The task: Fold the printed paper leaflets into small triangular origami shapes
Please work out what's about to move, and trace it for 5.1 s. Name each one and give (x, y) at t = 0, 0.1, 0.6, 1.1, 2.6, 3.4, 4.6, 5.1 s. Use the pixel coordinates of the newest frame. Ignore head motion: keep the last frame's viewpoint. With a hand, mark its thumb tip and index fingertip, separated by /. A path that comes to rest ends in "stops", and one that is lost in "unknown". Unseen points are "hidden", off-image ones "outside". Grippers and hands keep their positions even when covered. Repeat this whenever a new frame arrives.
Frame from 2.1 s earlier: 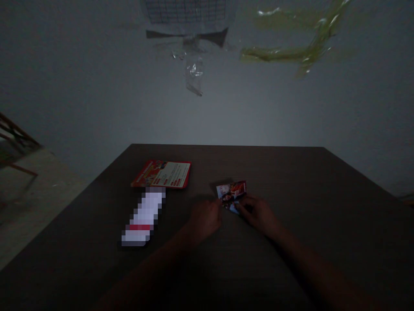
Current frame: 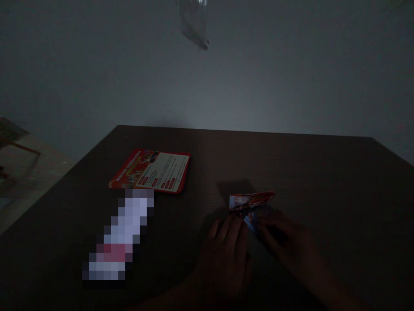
right hand: (260, 228)/(255, 225) (260, 227)/(254, 225) (258, 223)/(256, 220) (260, 221)/(270, 228) (264, 221)/(265, 223) (264, 222)/(257, 216) (255, 226)/(248, 222) (255, 226)/(249, 219)

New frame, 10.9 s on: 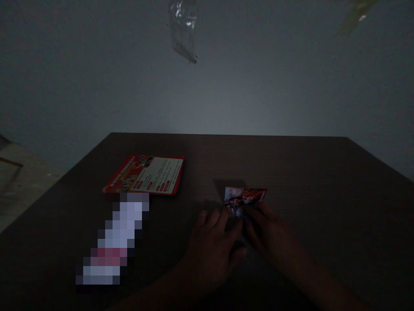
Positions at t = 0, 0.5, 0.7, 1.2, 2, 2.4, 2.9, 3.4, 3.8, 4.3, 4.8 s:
folded blue and red leaflet: (244, 200) (244, 201) (244, 201) (244, 202) (244, 202) (245, 203) (245, 205) (245, 207) (246, 208) (248, 217) (250, 237)
left hand: (245, 248)/(243, 222) (248, 251)/(240, 217) (248, 250)/(239, 217) (248, 250)/(239, 217) (247, 249)/(238, 216) (248, 250)/(238, 216) (248, 251)/(238, 216) (248, 251)/(238, 217) (247, 251)/(239, 216) (225, 215)/(220, 202) (228, 220)/(232, 215)
right hand: (248, 222)/(241, 215) (244, 217)/(241, 211) (245, 218)/(242, 212) (247, 219)/(241, 212) (248, 220)/(241, 211) (251, 223)/(244, 213) (256, 227)/(254, 225) (261, 233)/(261, 229) (258, 210)/(260, 191) (265, 215)/(261, 211) (266, 238)/(261, 234)

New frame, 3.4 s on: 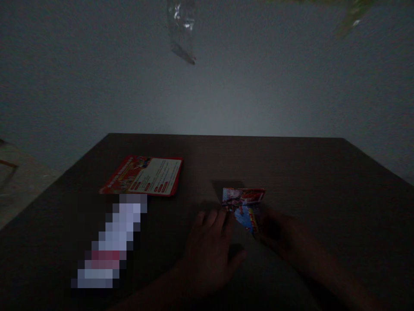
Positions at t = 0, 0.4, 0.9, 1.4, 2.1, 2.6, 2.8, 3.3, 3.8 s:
folded blue and red leaflet: (243, 208) (245, 208) (246, 218) (248, 238) (247, 241) (245, 233) (245, 231) (242, 219) (241, 215)
left hand: (246, 252)/(237, 218) (245, 252)/(237, 217) (224, 216)/(218, 203) (226, 221)/(230, 216) (228, 235)/(234, 233) (219, 236)/(225, 234) (219, 236)/(223, 235) (226, 231)/(223, 231) (229, 227)/(223, 228)
right hand: (260, 234)/(259, 229) (256, 211)/(258, 192) (263, 215)/(259, 211) (264, 239)/(258, 235) (260, 246)/(252, 248) (266, 248)/(254, 243) (263, 246)/(254, 242) (256, 231)/(251, 226) (252, 223)/(251, 208)

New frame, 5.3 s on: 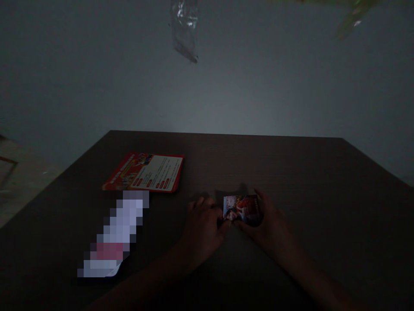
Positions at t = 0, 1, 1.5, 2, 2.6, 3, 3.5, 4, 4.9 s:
folded blue and red leaflet: (240, 209) (239, 210) (238, 211) (235, 210) (238, 210) (243, 209) (244, 212) (246, 213) (246, 216)
left hand: (229, 222)/(223, 223) (229, 221)/(222, 223) (230, 222)/(223, 224) (218, 224)/(214, 224) (225, 223)/(225, 221) (228, 224)/(230, 232) (225, 219)/(235, 219) (227, 217)/(235, 216) (228, 212)/(229, 215)
right hand: (240, 220)/(256, 189) (260, 212)/(261, 203) (248, 217)/(253, 220) (248, 217)/(253, 222) (248, 217)/(253, 216) (259, 216)/(254, 213) (257, 219)/(251, 218) (258, 221)/(254, 221) (258, 224)/(252, 225)

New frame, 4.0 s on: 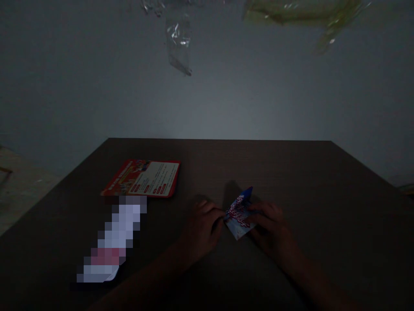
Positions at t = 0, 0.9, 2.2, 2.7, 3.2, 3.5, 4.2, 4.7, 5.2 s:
right hand: (250, 223)/(246, 223) (250, 226)/(244, 227) (250, 231)/(242, 228) (249, 232)/(242, 229) (249, 231)/(242, 228) (249, 232)/(242, 229) (240, 238)/(231, 229) (238, 236)/(231, 230) (239, 233)/(232, 230)

